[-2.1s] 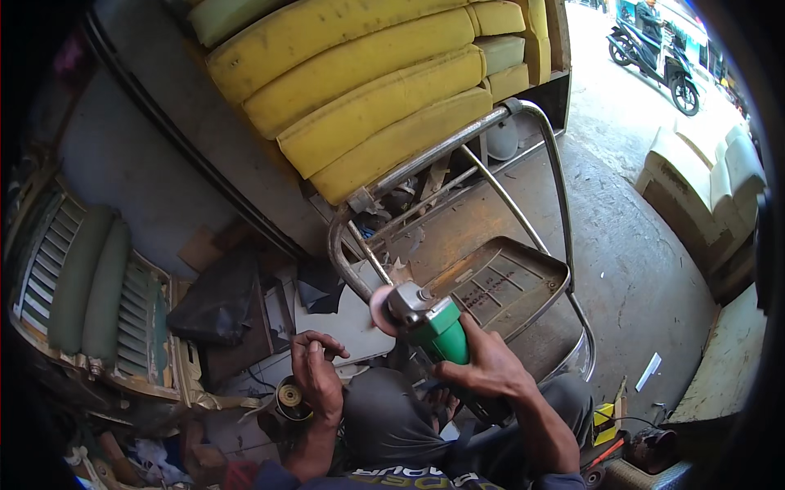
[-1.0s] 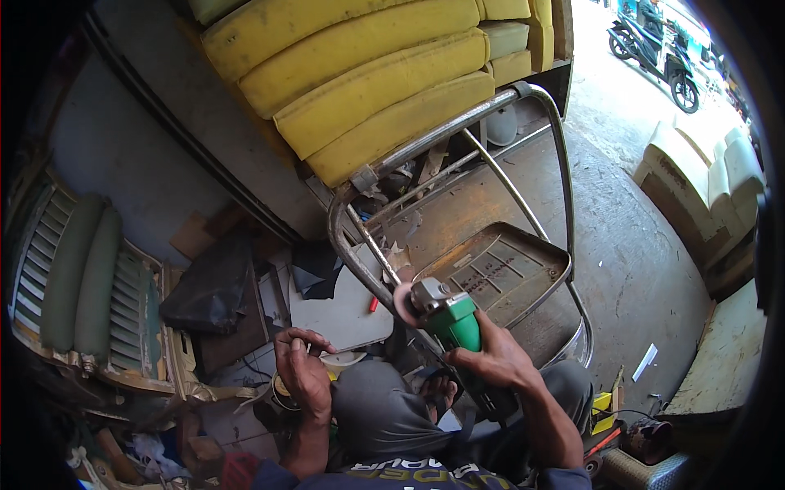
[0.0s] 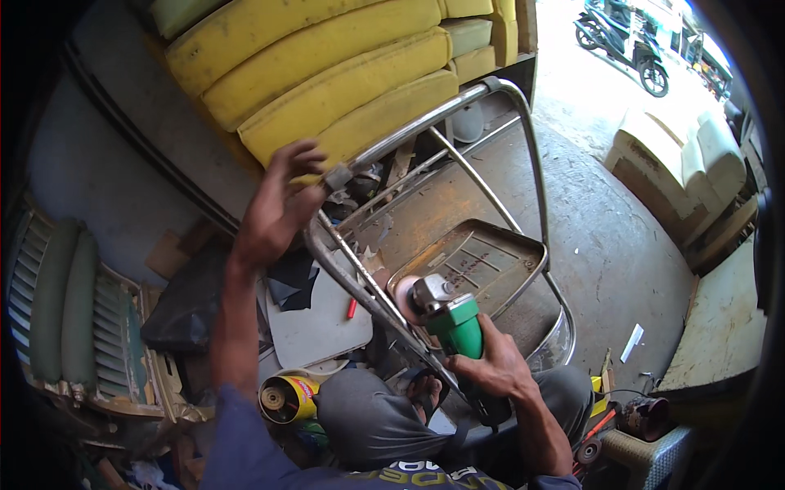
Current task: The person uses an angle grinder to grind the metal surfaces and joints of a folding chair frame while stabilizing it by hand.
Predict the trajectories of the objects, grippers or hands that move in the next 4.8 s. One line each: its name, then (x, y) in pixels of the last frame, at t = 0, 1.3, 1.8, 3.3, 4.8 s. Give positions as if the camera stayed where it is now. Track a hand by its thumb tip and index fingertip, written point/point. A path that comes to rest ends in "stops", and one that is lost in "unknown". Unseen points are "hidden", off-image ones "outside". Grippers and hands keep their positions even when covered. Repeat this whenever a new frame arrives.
green angle grinder: (457, 331) (578, 336) (559, 329) (572, 300) (581, 305)
metal folding chair frame: (451, 251) (551, 243) (556, 243) (557, 229) (537, 234)
left hand: (315, 185)/(313, 143) (533, 124)/(536, 114) (523, 122)/(530, 116) (536, 123)/(541, 118) (541, 135)/(537, 135)
right hand: (451, 363)/(465, 324) (561, 345)/(579, 337) (541, 332)/(562, 328) (558, 306)/(579, 303) (563, 318)/(584, 304)

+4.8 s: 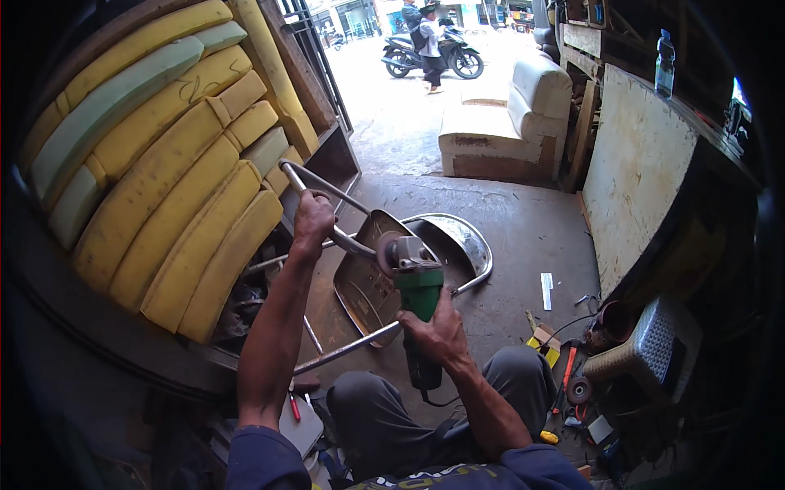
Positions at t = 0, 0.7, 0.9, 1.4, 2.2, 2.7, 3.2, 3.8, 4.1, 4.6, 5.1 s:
green angle grinder: (420, 298) (389, 337) (419, 344) (427, 328) (440, 357) (425, 366) (400, 372) (430, 354) (425, 362) (435, 358) (446, 322)
metal folding chair frame: (370, 269) (371, 270) (369, 283) (373, 286) (379, 288) (378, 288) (384, 283) (387, 283) (383, 283) (388, 282) (395, 270)
left hand: (321, 199)/(323, 200) (290, 226)/(300, 221) (291, 226)/(302, 221) (291, 229)/(301, 224) (294, 227)/(301, 220) (292, 225)/(298, 216) (287, 225)/(292, 218) (291, 224)/(297, 217) (287, 226)/(292, 218) (300, 214)/(299, 206) (321, 199)/(321, 191)
right hand: (404, 316)/(429, 296) (377, 361)/(405, 329) (403, 363)/(434, 340) (421, 352)/(443, 321) (426, 371)/(454, 355) (405, 383)/(436, 366) (380, 386)/(415, 360) (415, 369)/(445, 351) (409, 375)/(442, 361) (415, 366)/(448, 359) (430, 326)/(451, 329)

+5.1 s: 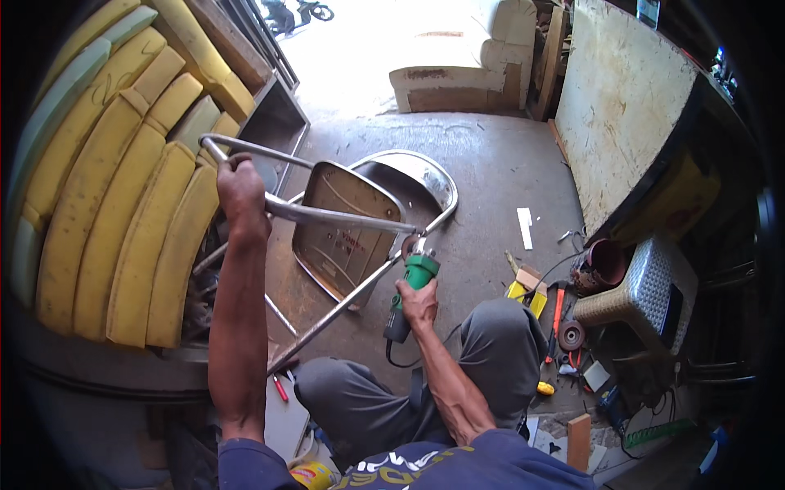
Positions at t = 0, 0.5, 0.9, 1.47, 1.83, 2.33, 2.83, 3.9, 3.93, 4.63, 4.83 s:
green angle grinder: (416, 277) (410, 272) (395, 305) (354, 335) (339, 331) (338, 328) (380, 329) (363, 294) (368, 287) (380, 305) (403, 273)
metal folding chair frame: (345, 230) (341, 231) (346, 232) (323, 234) (305, 255) (291, 277) (266, 260) (263, 253) (262, 252) (296, 276) (303, 274)
left hand: (246, 168)/(247, 159) (233, 163)/(231, 153) (244, 154)/(242, 149) (254, 147)/(257, 143) (277, 144)/(283, 144) (304, 161)/(304, 189) (316, 169)/(325, 190) (292, 151)/(311, 149) (293, 150)/(312, 149) (280, 151)/(290, 174) (288, 149)/(298, 162)
right hand: (398, 284)/(423, 282) (395, 273)/(423, 269) (385, 318)/(407, 301) (358, 352)/(376, 322) (350, 352)/(363, 319) (351, 347)/(358, 309) (349, 321)/(354, 302) (372, 309)/(382, 273) (378, 304)/(388, 269) (388, 323)/(397, 284) (405, 302)/(418, 264)

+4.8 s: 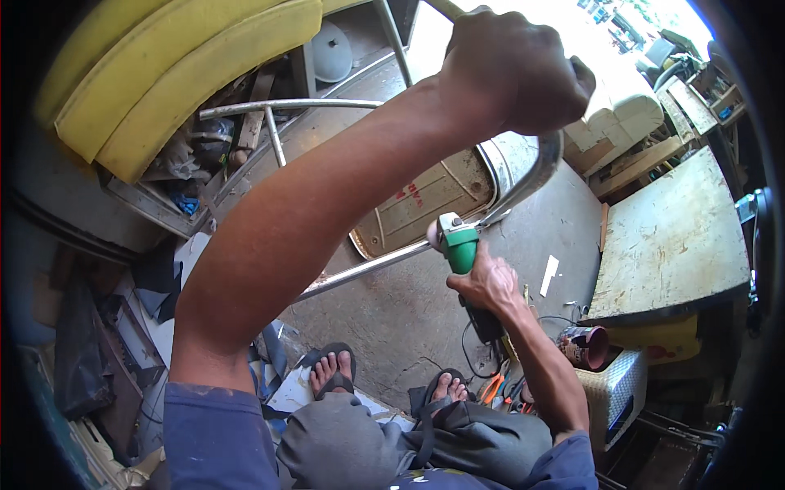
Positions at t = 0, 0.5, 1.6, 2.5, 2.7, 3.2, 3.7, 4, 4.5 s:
green angle grinder: (461, 252) (448, 245) (497, 253) (435, 258) (433, 295) (415, 306) (401, 270) (386, 285) (454, 281)
metal folding chair frame: (420, 192) (418, 191) (358, 147) (406, 185) (429, 184) (442, 183) (481, 179) (487, 173) (454, 178)
left hand: (567, 67)/(534, 80) (560, 59)/(524, 74) (592, 111)/(577, 111) (570, 40)/(531, 65) (581, 42)/(546, 63) (586, 47)/(560, 63) (589, 57)/(566, 68) (590, 61)/(570, 72) (585, 46)/(560, 62)
right hand: (451, 284)/(476, 253) (448, 275)/(465, 242) (463, 242)/(468, 215) (439, 294)/(455, 254) (434, 330)/(452, 287) (443, 334)/(447, 287) (437, 283)/(427, 254) (426, 288)/(414, 258) (454, 324)/(463, 270)

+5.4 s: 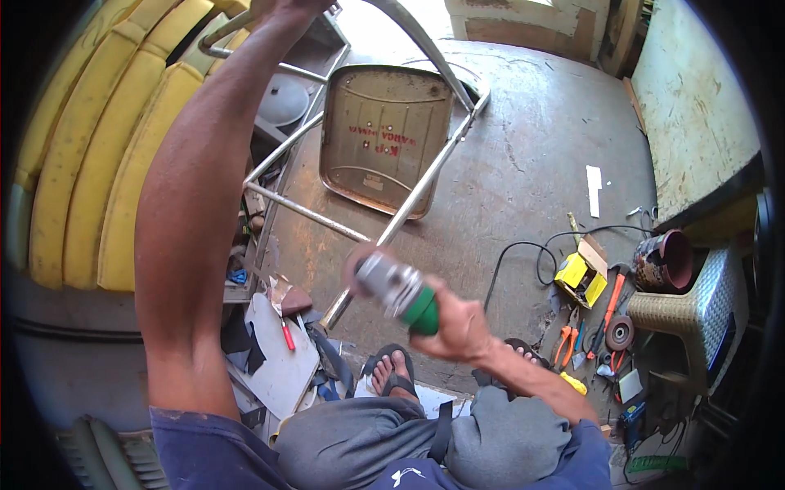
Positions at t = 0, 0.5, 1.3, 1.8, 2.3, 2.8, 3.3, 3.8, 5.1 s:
green angle grinder: (417, 307) (418, 313) (528, 316) (509, 256) (549, 210) (526, 239) (546, 211) (537, 179) (468, 168)
metal folding chair frame: (384, 145) (404, 130) (421, 141) (407, 153) (417, 147) (418, 148) (417, 146) (379, 156) (375, 164)
left hand: outside outside outside outside/(302, 7) outside/(296, 6) outside/(290, 11) outside/(300, 7) outside/(319, 14) outside
right hand: (424, 324)/(432, 271) (422, 328)/(425, 283) (515, 338)/(542, 308) (494, 275)/(523, 245) (529, 223)/(549, 207) (516, 247)/(530, 224) (533, 227)/(546, 211) (545, 219)/(569, 179) (496, 194)/(492, 154)

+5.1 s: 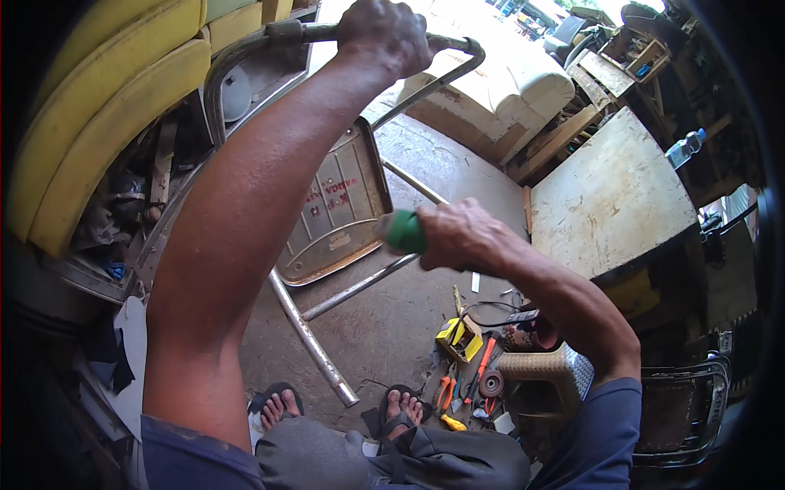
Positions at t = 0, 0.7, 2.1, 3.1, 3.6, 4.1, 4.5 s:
green angle grinder: (407, 233) (417, 248) (354, 351) (450, 292) (442, 290) (410, 292) (370, 297)
metal folding chair frame: (334, 205) (358, 225) (339, 199) (341, 202) (331, 204) (336, 206) (353, 217)
left hand: (441, 37)/(390, 42) (448, 44)/(418, 32) (442, 35)/(372, 39) (440, 34)/(375, 36) (437, 34)/(390, 42) (422, 33)/(398, 41) (438, 35)/(409, 36)
right hand: (429, 260)/(429, 227) (431, 281)/(443, 242) (353, 368)/(379, 328) (428, 315)/(461, 283) (430, 319)/(458, 284) (412, 329)/(438, 285) (385, 331)/(406, 285)

